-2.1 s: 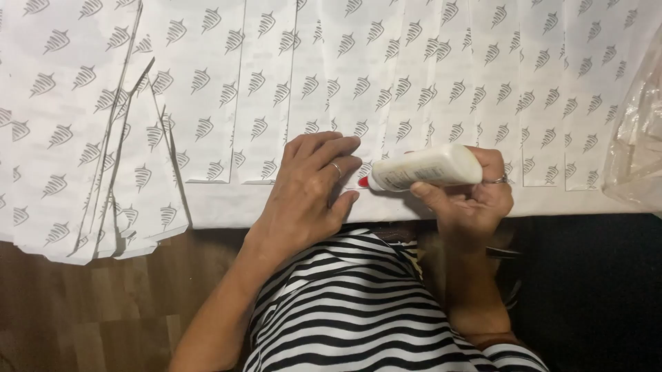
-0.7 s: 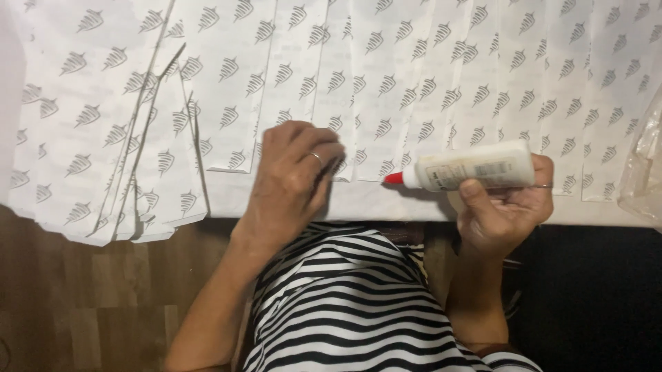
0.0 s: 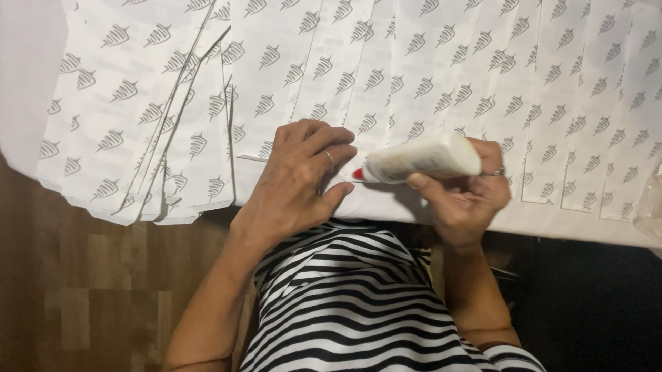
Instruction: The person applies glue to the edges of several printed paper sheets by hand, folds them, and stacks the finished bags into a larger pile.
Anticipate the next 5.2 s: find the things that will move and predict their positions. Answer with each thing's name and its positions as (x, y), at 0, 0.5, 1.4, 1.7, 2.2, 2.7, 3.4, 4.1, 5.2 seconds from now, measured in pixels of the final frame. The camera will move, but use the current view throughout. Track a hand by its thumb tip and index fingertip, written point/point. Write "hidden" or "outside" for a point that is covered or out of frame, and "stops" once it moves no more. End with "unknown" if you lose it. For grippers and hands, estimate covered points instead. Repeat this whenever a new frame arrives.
white glue bottle with red tip: (419, 160) (413, 163) (385, 149) (348, 144) (381, 150) (414, 149) (321, 130) (332, 124) (540, 186)
left hand: (352, 184)/(352, 154) (349, 160)/(354, 150) (297, 170)/(291, 148) (301, 183)/(291, 148) (300, 162)/(292, 147) (284, 155)/(288, 147) (238, 167)/(239, 141) (245, 157)/(234, 141) (280, 191)/(295, 169)
right hand: (413, 173)/(451, 151) (407, 175)/(441, 152) (378, 163)/(416, 137) (340, 161)/(375, 130) (374, 164)/(409, 138) (409, 160)/(447, 144) (312, 150)/(345, 119) (321, 144)/(359, 118) (570, 185)/(563, 167)

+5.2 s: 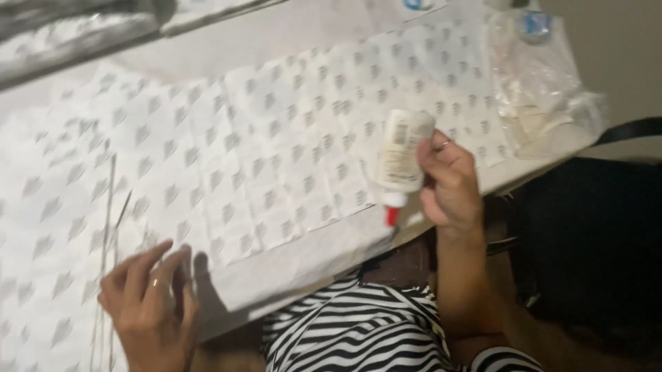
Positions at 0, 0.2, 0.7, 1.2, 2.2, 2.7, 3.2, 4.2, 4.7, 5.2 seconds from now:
white glue bottle with red tip: (403, 157) (512, 125) (574, 121) (553, 97) stops
printed white paper bag: (476, 88) (476, 88) (476, 88) (457, 59) (464, 81) (467, 80) (473, 79) (477, 72) (493, 61) (493, 61)
printed white paper bag: (445, 93) (445, 93) (445, 93) (445, 93) (445, 93) (445, 93) (445, 93) (445, 93) (421, 67) (422, 90)
left hand: (183, 278)/(184, 253) (220, 258)/(229, 229) (381, 199)/(350, 216) (489, 145)/(490, 132) (486, 160)/(484, 155) (484, 152)/(475, 155) (478, 153)/(478, 154) (473, 155)/(493, 148) (453, 153)/(461, 136) (459, 173)/(457, 165)
right hand: (418, 147)/(411, 134) (517, 118)/(513, 104) (570, 118)/(586, 106) (501, 133)/(497, 119) (497, 158)/(497, 151) (497, 146)/(500, 146) (491, 141)/(508, 133) (514, 131)/(505, 134) (475, 140)/(469, 121) (470, 169)/(469, 157)

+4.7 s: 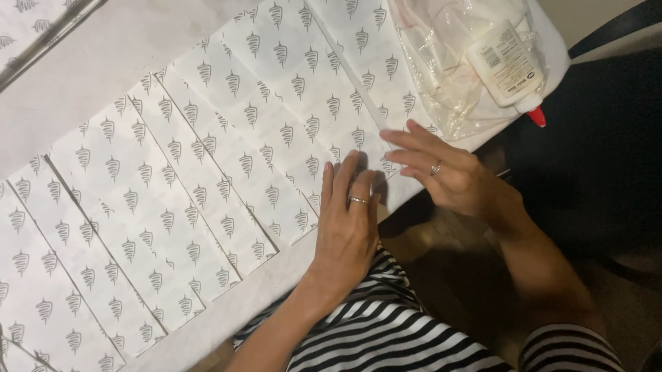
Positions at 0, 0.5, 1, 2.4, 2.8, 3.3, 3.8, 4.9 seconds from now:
printed white paper bag: (321, 93) (333, 115) (332, 115) (337, 116) (347, 106) (358, 91) stops
printed white paper bag: (277, 119) (277, 119) (277, 119) (277, 119) (288, 130) (290, 134) (298, 129) (264, 143)
left hand: (377, 192)/(376, 175) (393, 209)/(388, 202) (387, 201)/(382, 205) (371, 202)/(381, 189) (372, 215)/(334, 182) (361, 226)/(339, 200) (344, 235)/(344, 224) outside/(170, 357)
right hand: (397, 171)/(381, 153) (411, 196)/(404, 185) (405, 187)/(408, 186) (403, 176)/(398, 177) (384, 190)/(369, 162) (360, 223)/(347, 202) (371, 210)/(368, 200) unknown

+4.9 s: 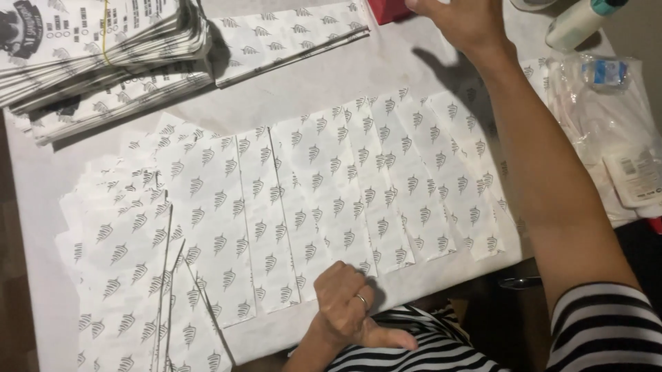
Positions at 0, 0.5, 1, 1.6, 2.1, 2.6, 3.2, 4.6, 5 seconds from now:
printed white paper bag: (419, 176) (419, 176) (419, 176) (419, 176) (419, 176) (419, 176) (419, 176) (428, 193) (430, 191)
left hand: (420, 344)/(362, 313) (420, 338)/(365, 311) (421, 285)/(387, 288) (495, 261)/(495, 245) (494, 265)/(488, 258) (490, 257)/(483, 257) (480, 266)/(484, 256) (449, 274)/(443, 279) (449, 273)/(446, 270)

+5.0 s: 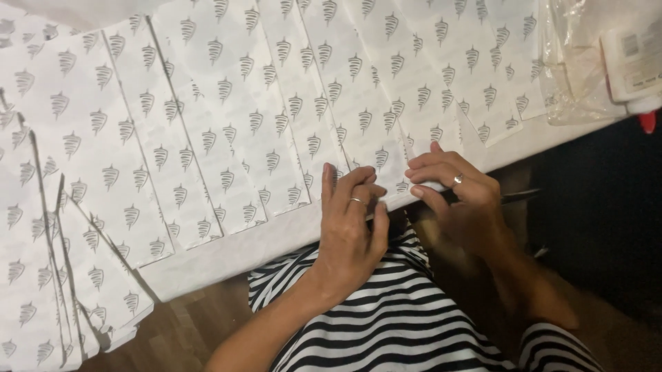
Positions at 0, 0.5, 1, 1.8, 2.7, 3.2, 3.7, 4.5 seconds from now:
printed white paper bag: (310, 103) (310, 103) (320, 114) (328, 128) (329, 133) (326, 131) stops
printed white paper bag: (259, 114) (259, 114) (259, 114) (259, 114) (259, 114) (259, 114) (271, 143) (278, 143)
left hand: (385, 201)/(381, 198) (375, 216)/(372, 207) (340, 233)/(329, 215) (330, 231)/(327, 225) (327, 224)/(321, 225) (340, 219)/(326, 212) (294, 250)/(284, 236) (282, 242)/(279, 248)
right hand: (405, 186)/(410, 182) (406, 180)/(401, 180) (345, 227)/(340, 199) (353, 219)/(353, 213) (336, 214)/(347, 204) (348, 212)/(346, 203) (306, 243)/(302, 236) (302, 234)/(311, 234)

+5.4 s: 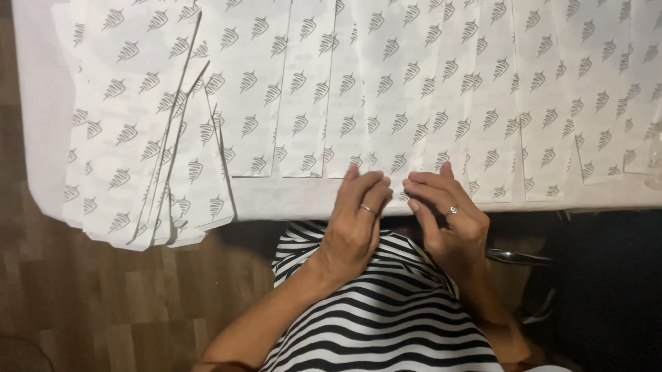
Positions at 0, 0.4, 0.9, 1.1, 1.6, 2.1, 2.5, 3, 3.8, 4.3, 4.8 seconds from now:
printed white paper bag: (398, 103) (403, 117) stops
printed white paper bag: (348, 85) (348, 80) (349, 107) (345, 114) (345, 126) (343, 138) (345, 151) (330, 155) stops
printed white paper bag: (305, 85) (305, 85) (305, 85) (305, 85) (305, 85) (305, 85) (305, 85) (305, 85) (313, 92) (318, 113) (317, 118)
left hand: (389, 200)/(390, 190) (354, 197)/(352, 173) (338, 212)/(336, 203) (337, 216)/(333, 210) (339, 205)/(327, 206) (344, 207)/(331, 201) (338, 205)/(335, 201) (297, 200)/(299, 195) (331, 223)/(317, 183) (305, 223)/(303, 213) (306, 215)/(299, 220)
right hand: (407, 195)/(407, 186) (354, 196)/(355, 171) (357, 214)/(358, 203) (359, 215)/(359, 209) (355, 206)/(364, 203) (357, 206)/(359, 197) (353, 208)/(360, 198) (348, 209)/(343, 189) (316, 208)/(311, 174) (323, 223)/(324, 218) (326, 213)/(330, 218)

